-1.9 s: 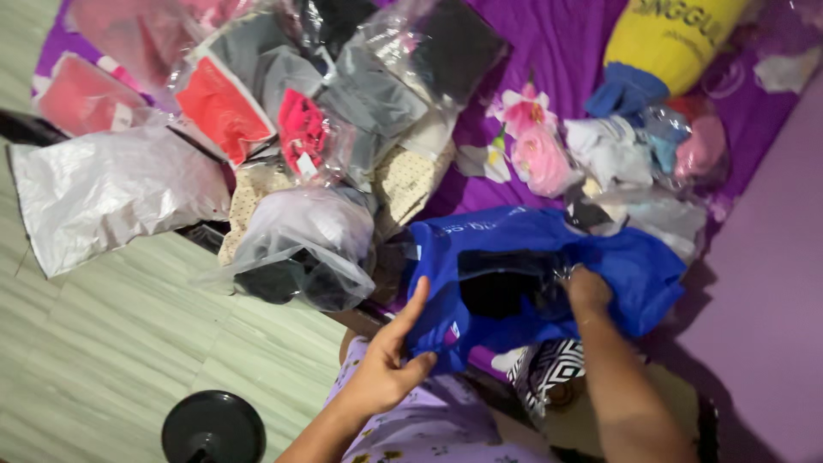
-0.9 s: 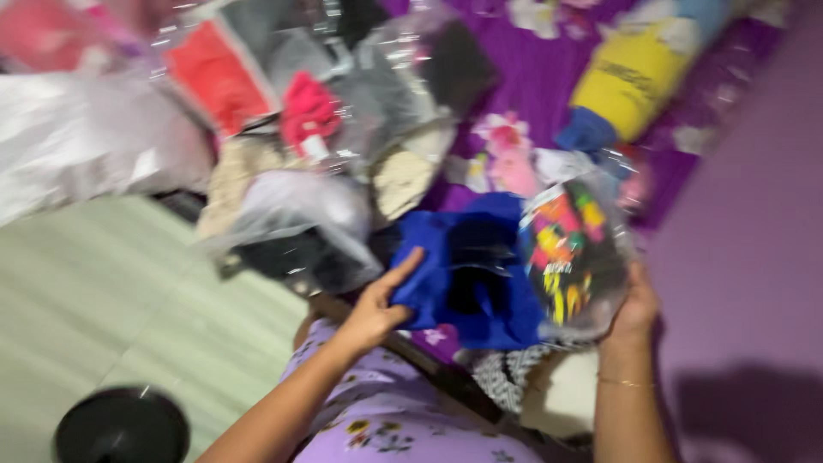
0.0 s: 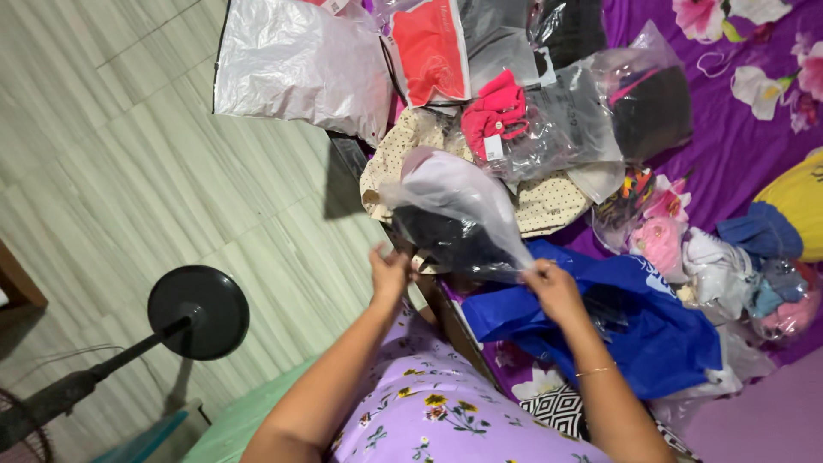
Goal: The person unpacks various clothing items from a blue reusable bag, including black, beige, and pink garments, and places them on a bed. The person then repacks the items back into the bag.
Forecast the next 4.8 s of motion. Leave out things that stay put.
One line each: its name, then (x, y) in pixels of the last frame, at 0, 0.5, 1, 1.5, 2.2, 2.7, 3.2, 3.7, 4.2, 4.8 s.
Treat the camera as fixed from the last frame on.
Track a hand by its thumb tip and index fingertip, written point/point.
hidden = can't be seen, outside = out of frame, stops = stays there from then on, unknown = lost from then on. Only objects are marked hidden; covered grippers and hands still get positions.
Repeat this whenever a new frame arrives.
large clear packet of black, white, maroon and blue garments: (457, 216) (473, 195) (473, 199) (470, 216) (484, 244) (477, 251) (477, 248) (486, 251) (478, 248) (486, 236)
left hand: (405, 256)/(388, 245) (407, 185)/(403, 179) (400, 168)/(404, 167) (382, 202)/(388, 203) (386, 236)/(391, 239) (400, 219)/(401, 228) (403, 218)/(406, 231) (455, 292)/(466, 240) (445, 265)/(453, 253) (473, 241)/(484, 229)
right hand: (523, 275)/(526, 280) (566, 236)/(559, 240) (569, 263)/(561, 258) (515, 294)/(542, 258) (554, 329)/(556, 327) (546, 326)/(543, 323) (459, 311)/(488, 257) (471, 295)/(458, 268) (455, 302)/(474, 265) (486, 270)/(487, 254)

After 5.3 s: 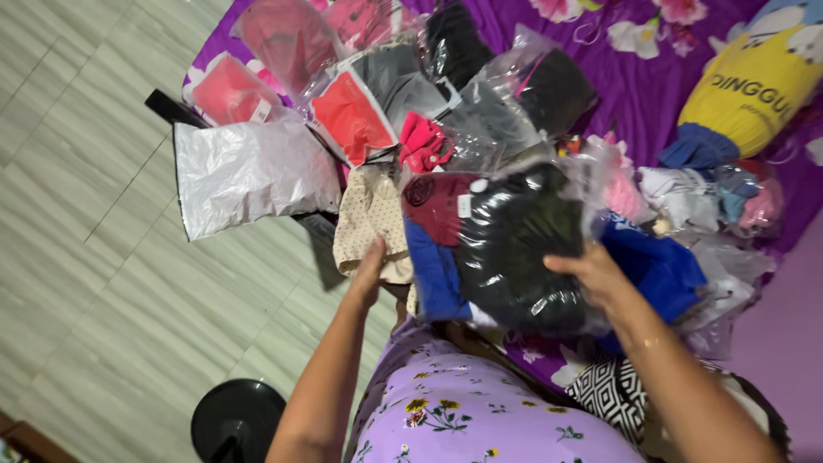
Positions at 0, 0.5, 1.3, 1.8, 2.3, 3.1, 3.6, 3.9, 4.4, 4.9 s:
blue reusable bag: (653, 273) (653, 273) (626, 264) (641, 243) (597, 259) (605, 242) (576, 256) (558, 262) (542, 268) (538, 260)
large clear packet of black, white, maroon and blue garments: (502, 247) (552, 298) (781, 442) (669, 426) (737, 436) (665, 323) (713, 321) (713, 322) (661, 327) (648, 320)
left hand: (378, 238)/(383, 237) (477, 252)/(487, 244) (561, 270)/(572, 254) (522, 237)/(532, 214) (569, 238)/(564, 237) (638, 245)/(655, 235) (560, 296)/(569, 285) (556, 319)/(569, 316) (532, 328)/(534, 321) (515, 330)/(512, 324)
right hand: (546, 262)/(543, 236) (611, 332)/(595, 322) outside (718, 462)/(716, 444) (736, 462)/(747, 442) (693, 333)/(696, 325) (723, 339)/(744, 342) (719, 342)/(756, 341) (667, 353)/(694, 370) (664, 355)/(675, 375)

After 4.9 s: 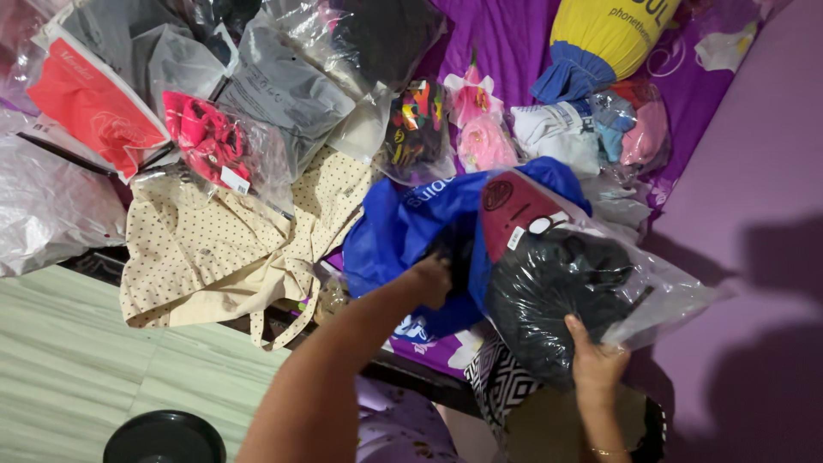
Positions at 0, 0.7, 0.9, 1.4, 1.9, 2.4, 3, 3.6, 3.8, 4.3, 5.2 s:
blue reusable bag: (431, 238) (448, 248) (449, 284) (479, 273) (451, 239) (475, 275) (487, 280) (504, 286) (499, 283) (504, 277) (516, 333)
large clear packet of black, white, maroon and blue garments: (559, 273) (523, 294) (529, 269) (515, 257) (546, 273) (531, 260) (550, 280) (560, 298) (543, 285) (543, 285) (546, 301)
left hand: (436, 298)/(435, 290) (444, 176)/(463, 148) (464, 239)/(493, 211) (465, 247)/(486, 223) (528, 295)/(563, 290) (518, 307)/(563, 290) (545, 277)/(543, 257) (531, 332)/(556, 307) (479, 303)/(481, 272) (378, 350)/(389, 326) outside/(447, 443)
right hand: (571, 320)/(584, 337) (528, 332)/(539, 336) (526, 298)/(548, 302) (505, 272)/(516, 258) (551, 256)/(553, 248) (640, 346)/(633, 330) (692, 336)/(726, 308) (694, 370)/(717, 353) (661, 342)/(688, 316) (671, 307)/(681, 305) (580, 314)/(574, 309)

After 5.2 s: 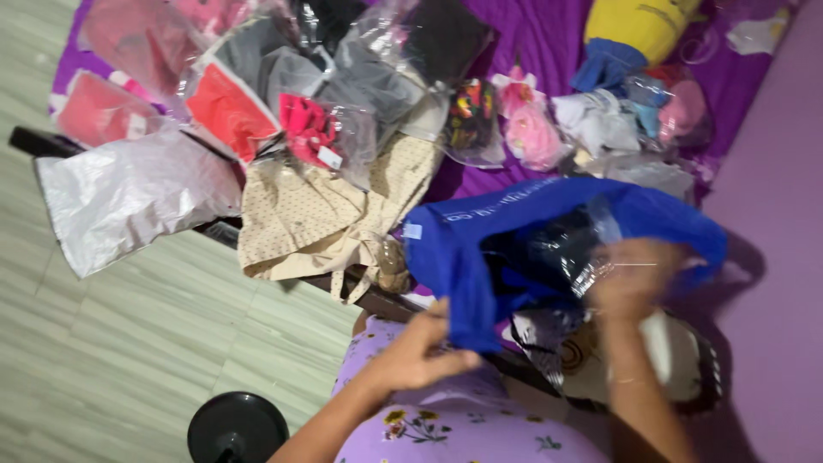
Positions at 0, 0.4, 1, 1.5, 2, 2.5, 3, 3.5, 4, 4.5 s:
blue reusable bag: (540, 251) (539, 247) (537, 244) (558, 262) (567, 247) stops
large clear packet of black, white, maroon and blue garments: (572, 251) (604, 253) stops
tan garment in small clear packet: (390, 265) (390, 265) (390, 265) (390, 265) (390, 265) (381, 292) (395, 282) (521, 364) (469, 315) (468, 288)
left hand: (472, 361)/(480, 342) (449, 388)/(458, 373) (461, 338)/(467, 312) (384, 281)/(389, 289) (354, 231)/(366, 236) (384, 272)/(362, 263) (378, 301)/(373, 301) (492, 358)/(494, 334) (469, 326)/(455, 302) (376, 206)/(358, 177)
right hand: (605, 261)/(598, 254) (538, 275)/(525, 224) (491, 277)/(483, 246) (470, 378)/(472, 369) (485, 408)/(485, 395) (492, 447)/(488, 423) (508, 385)/(514, 345) (495, 337)/(497, 311) (475, 331)/(477, 284) (525, 273)/(514, 263)

